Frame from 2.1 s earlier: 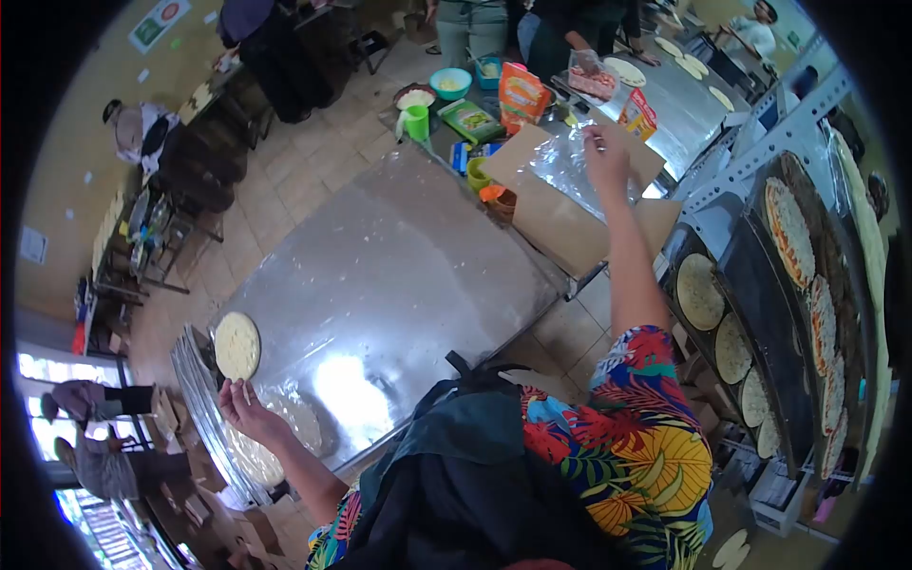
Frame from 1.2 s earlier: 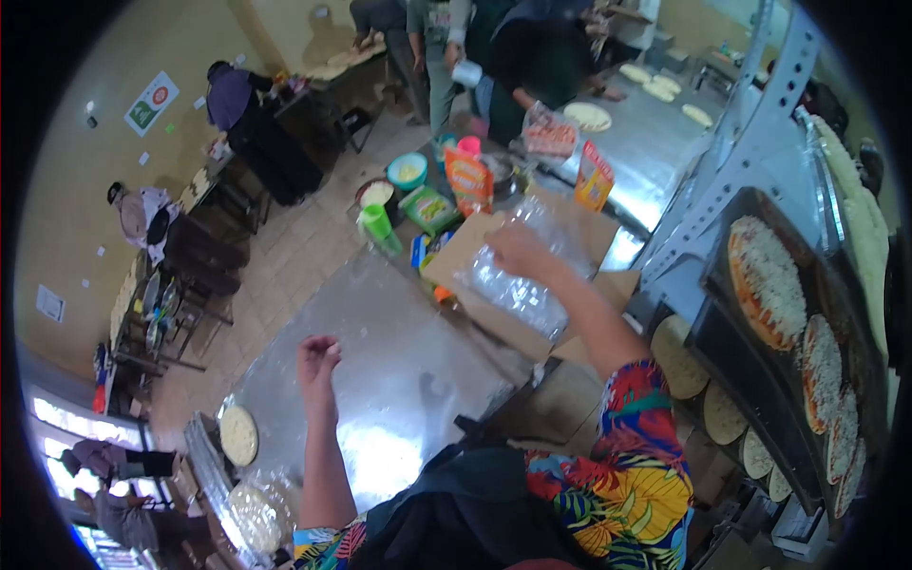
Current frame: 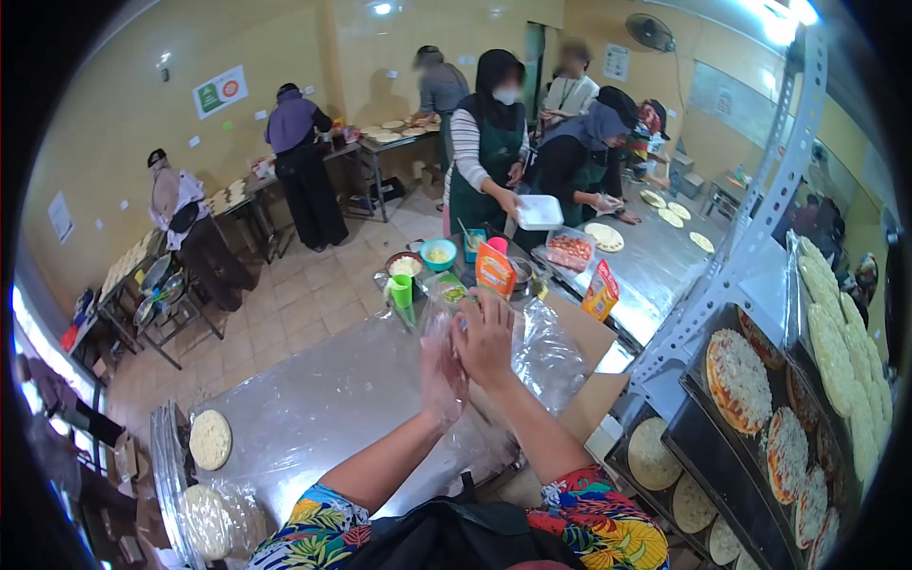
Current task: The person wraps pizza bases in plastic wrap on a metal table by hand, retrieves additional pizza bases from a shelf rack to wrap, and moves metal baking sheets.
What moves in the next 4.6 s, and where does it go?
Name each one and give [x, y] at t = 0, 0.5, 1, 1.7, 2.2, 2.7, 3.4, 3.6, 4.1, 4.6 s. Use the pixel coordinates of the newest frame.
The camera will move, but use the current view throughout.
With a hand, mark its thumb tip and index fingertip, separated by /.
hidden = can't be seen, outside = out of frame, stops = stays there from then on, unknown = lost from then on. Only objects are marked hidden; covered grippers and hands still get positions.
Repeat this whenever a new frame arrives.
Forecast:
clear plastic wrap sheet: [453, 363] [384, 396] [310, 422] [286, 450] [266, 447] [292, 444] [345, 448] [347, 467] [361, 480] [367, 474]
left hand: [420, 338]/[452, 317] [359, 382]/[369, 364] [288, 429]/[305, 395] [270, 449]/[279, 431] [228, 473]/[248, 469] [254, 450]/[274, 452] [276, 480]/[276, 478] [286, 482]/[285, 479] [296, 491]/[290, 489] [356, 490]/[344, 470]
right hand: [463, 318]/[464, 305] [369, 388]/[376, 347] [297, 443]/[299, 395] [273, 452]/[259, 434] [289, 416]/[283, 419] [297, 401]/[295, 410] [410, 396]/[409, 397] [390, 408]/[389, 396] [374, 479]/[363, 474] [368, 473]/[362, 469]

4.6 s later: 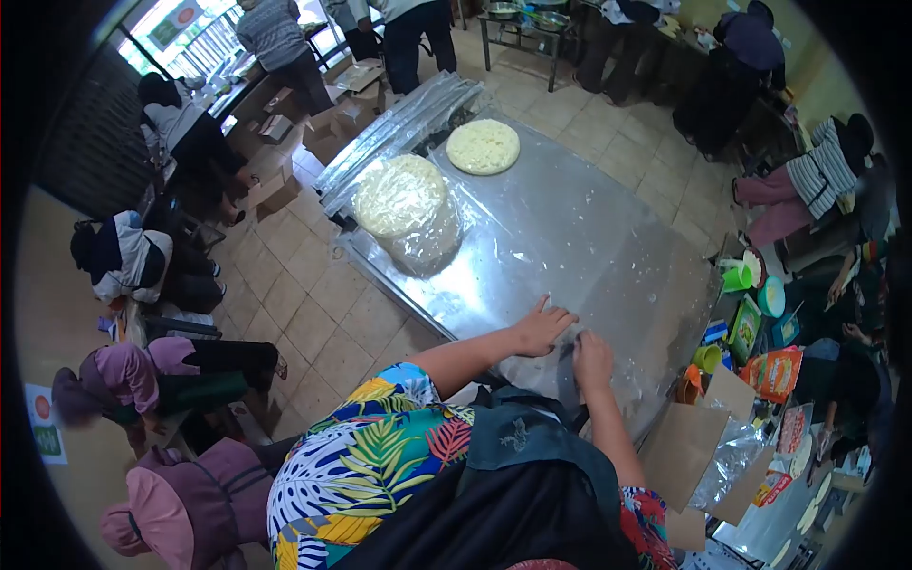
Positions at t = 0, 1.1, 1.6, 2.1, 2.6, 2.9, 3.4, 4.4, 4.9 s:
clear plastic wrap sheet: [577, 349] [587, 365] [586, 359] [577, 363] [584, 365] [579, 366] [587, 358] [565, 354] [565, 318]
left hand: [553, 344]/[571, 323] [580, 339]/[583, 336] [582, 312]/[584, 313] [567, 365]/[579, 341] [562, 372]/[577, 336] [561, 345]/[576, 328] [562, 341]/[590, 303] [481, 344]/[518, 290] [537, 260]/[528, 227]
right hand: [578, 350]/[580, 341] [577, 393]/[577, 384] [579, 397]/[580, 386] [580, 371]/[583, 357] [630, 369]/[640, 355] [618, 387]/[636, 359] [614, 396]/[642, 361] [628, 416]/[650, 368] [644, 395]/[655, 377]

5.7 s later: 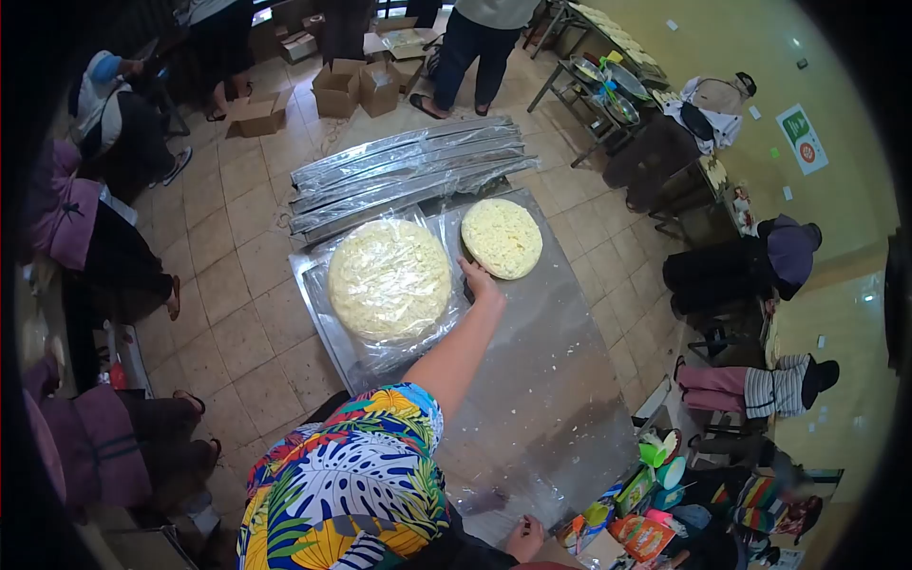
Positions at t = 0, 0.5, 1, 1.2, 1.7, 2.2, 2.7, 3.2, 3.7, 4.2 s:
clear plastic wrap sheet: [513, 449] [513, 449] [513, 449] [513, 449] [513, 449] [513, 449] [513, 449] [513, 449] [473, 483] [495, 480]
cheese-topped pizza base: [502, 238] [508, 242] [515, 297] [520, 331] [488, 470] stops
left hand: [458, 254]/[480, 250] [469, 262]/[489, 257] [487, 209]/[518, 200] [504, 307]/[534, 309] [487, 452]/[508, 461] [499, 465]/[518, 475] [494, 460]/[505, 468] [389, 420]/[364, 393] [447, 460]/[445, 453] [487, 542]/[487, 535]
right hand: [523, 523]/[527, 518] [516, 517]/[520, 511] [493, 543]/[495, 543] [505, 554]/[508, 554] [508, 569]/[514, 564] [482, 558]/[500, 548] [483, 557]/[500, 548] [485, 555]/[500, 546] [489, 542]/[499, 534] [521, 507]/[522, 504]

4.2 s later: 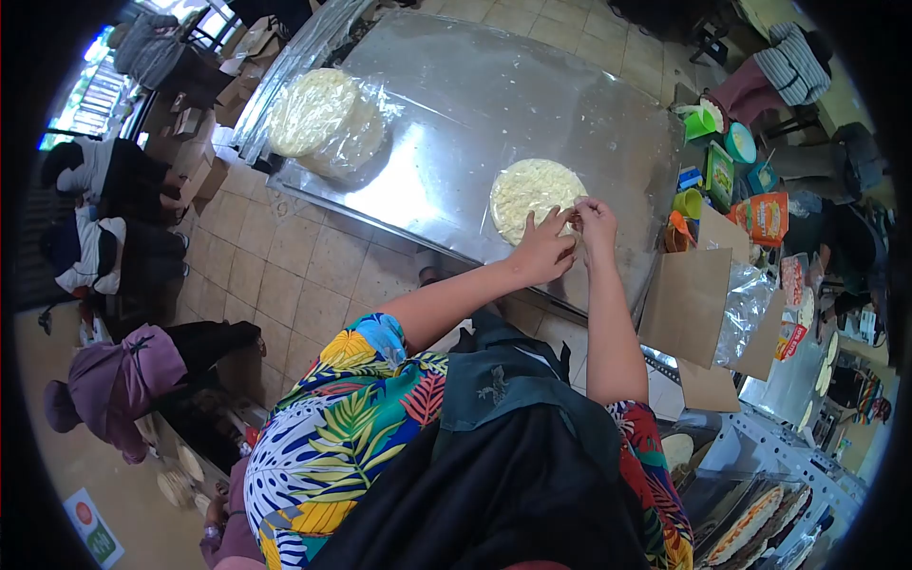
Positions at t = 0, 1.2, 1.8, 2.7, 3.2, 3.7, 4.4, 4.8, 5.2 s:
clear plastic wrap sheet: [549, 211] [561, 227] [542, 213] [529, 213] [530, 216] [531, 174] [339, 105] [341, 89] [374, 81]
cheese-topped pizza base: [537, 201] [537, 201] [537, 201] [537, 201] [540, 207] [507, 164] [284, 114] [285, 111] [326, 95]
stack of wrapped pizza bases: [326, 123] [326, 123] [326, 123] [326, 123] [326, 123] [326, 123] [326, 123] [339, 119] [368, 109]
left hand: [570, 260]/[564, 251] [649, 202]/[652, 191] [631, 150]/[632, 151] [562, 208]/[578, 186] [516, 190]/[484, 172] [463, 152]/[451, 152] [252, 146]/[262, 136] [249, 173]/[272, 169] [271, 162]/[311, 164]
right hand: [575, 200]/[577, 200] [638, 278]/[643, 280] [625, 252]/[629, 253] [505, 244]/[512, 233] [587, 216]/[593, 214] [548, 147]/[545, 138] [278, 76]/[273, 52] [256, 66]/[259, 53] unknown

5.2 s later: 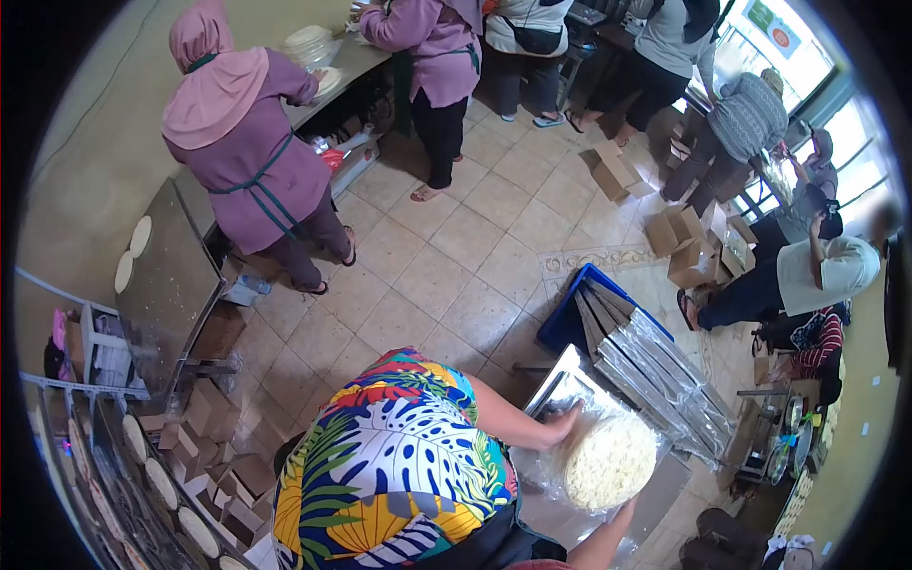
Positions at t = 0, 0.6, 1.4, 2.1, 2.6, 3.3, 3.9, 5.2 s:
clear plastic wrap sheet: [610, 460] [602, 465] [594, 452] [583, 432] [535, 409] [538, 372] [544, 389] [388, 123]
cheese-topped pizza base: [610, 460] [601, 465] [593, 447] [579, 423] [527, 401] [533, 365] [539, 378] [388, 125]
stack of wrapped pizza bases: [587, 456] [585, 468] [580, 437] [568, 404] [515, 387] [525, 352] [531, 358] [399, 142]
left hand: [582, 402]/[562, 411] [584, 405]/[596, 432] [535, 425]/[570, 423] [511, 440]/[551, 408] [496, 432]/[518, 402] [487, 418]/[506, 388] [476, 439]/[497, 389] [291, 158]/[335, 116]

